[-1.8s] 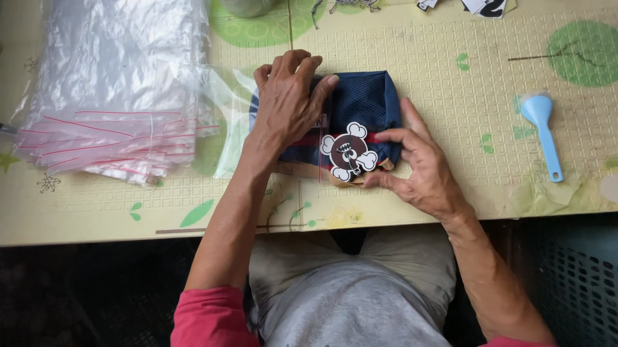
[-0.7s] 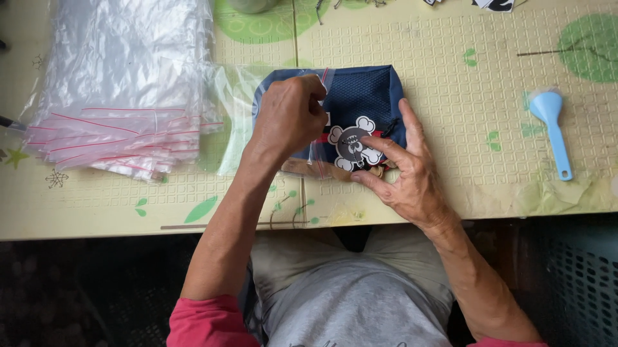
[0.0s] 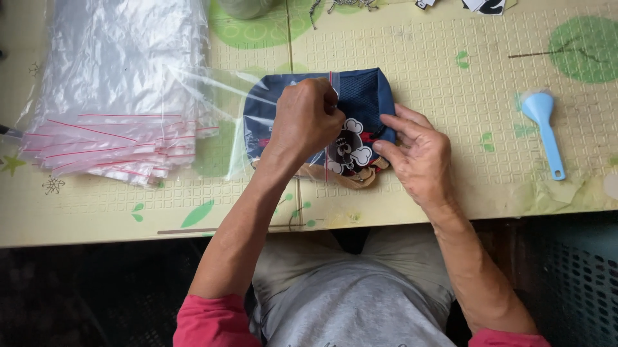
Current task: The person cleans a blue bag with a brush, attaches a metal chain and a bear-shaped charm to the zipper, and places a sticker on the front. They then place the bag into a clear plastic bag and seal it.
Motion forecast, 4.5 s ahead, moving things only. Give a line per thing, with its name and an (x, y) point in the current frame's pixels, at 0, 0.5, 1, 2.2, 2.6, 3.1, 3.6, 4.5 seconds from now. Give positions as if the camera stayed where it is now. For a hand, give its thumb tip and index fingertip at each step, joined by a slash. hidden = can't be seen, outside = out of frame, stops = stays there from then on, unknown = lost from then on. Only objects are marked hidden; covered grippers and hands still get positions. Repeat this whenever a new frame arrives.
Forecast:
navy blue pouch with red stripe: (320, 124) (324, 123) (318, 119) (340, 118) (326, 117) (322, 115) (319, 117) (326, 107)
clear plastic zip bag: (266, 123) (277, 120) (300, 114) (305, 113) (298, 114) (293, 113) (296, 113) (313, 105)
skull and crossbones sticker: (346, 147) (355, 145) (360, 152) (369, 140) (354, 137) (355, 133) hidden hidden
left hand: (329, 114)/(335, 104) (349, 111)/(355, 102) (368, 114)/(370, 105) (292, 137)/(271, 132) (295, 154)/(267, 129) (369, 149)/(353, 148) (364, 113)/(361, 112) (388, 105)/(386, 98)
right hand: (375, 144)/(383, 117) (390, 137)/(391, 117) (380, 139)/(381, 117) (395, 125)/(411, 117) (376, 117)/(386, 116) (392, 115)/(400, 106) (385, 115)/(379, 119) (392, 108)/(387, 109)

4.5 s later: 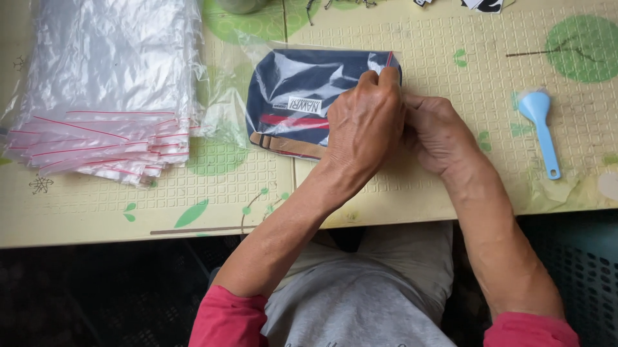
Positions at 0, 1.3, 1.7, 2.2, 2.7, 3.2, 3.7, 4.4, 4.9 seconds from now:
navy blue pouch with red stripe: (323, 104) (339, 94) stops
clear plastic zip bag: (311, 102) (351, 94) stops
skull and crossbones sticker: hidden (389, 112) (375, 120) (366, 123) (381, 113) (388, 112) hidden hidden (393, 110)
left hand: (387, 103)/(385, 95) (389, 100)/(384, 61) (381, 89)/(379, 44) (372, 89)/(369, 53) (376, 90)/(371, 53) (403, 107)/(399, 57) (424, 134)/(425, 76) (423, 134)/(423, 75) (420, 72)/(416, 49)
right hand: (390, 106)/(386, 107) (435, 85)/(440, 71) (366, 90)/(386, 49) (345, 102)/(374, 53) (392, 63)/(405, 38) (421, 49)/(432, 52) (430, 38)/(438, 35) (425, 51)/(447, 43) (424, 52)/(447, 43)

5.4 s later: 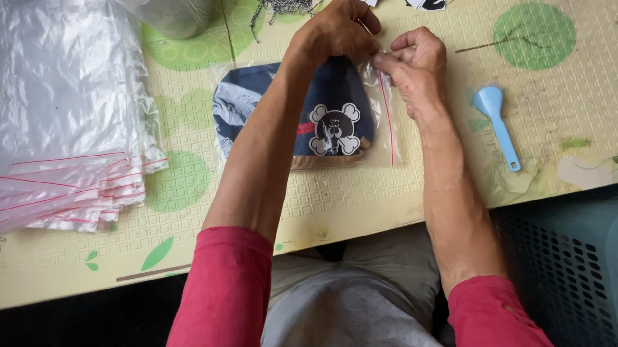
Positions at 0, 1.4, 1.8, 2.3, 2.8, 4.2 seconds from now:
right hand: (372, 59)/(391, 49) (378, 83)/(393, 76) (379, 96)/(392, 87) (379, 108)/(398, 99) (379, 125)/(399, 116) (391, 148)/(408, 137)

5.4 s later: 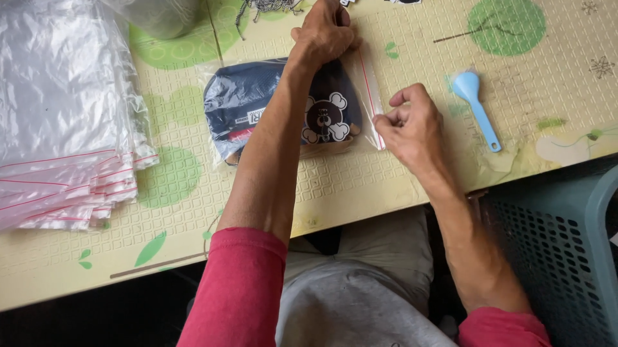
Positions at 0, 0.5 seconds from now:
right hand: (380, 118)/(392, 104) (387, 146)/(389, 128)

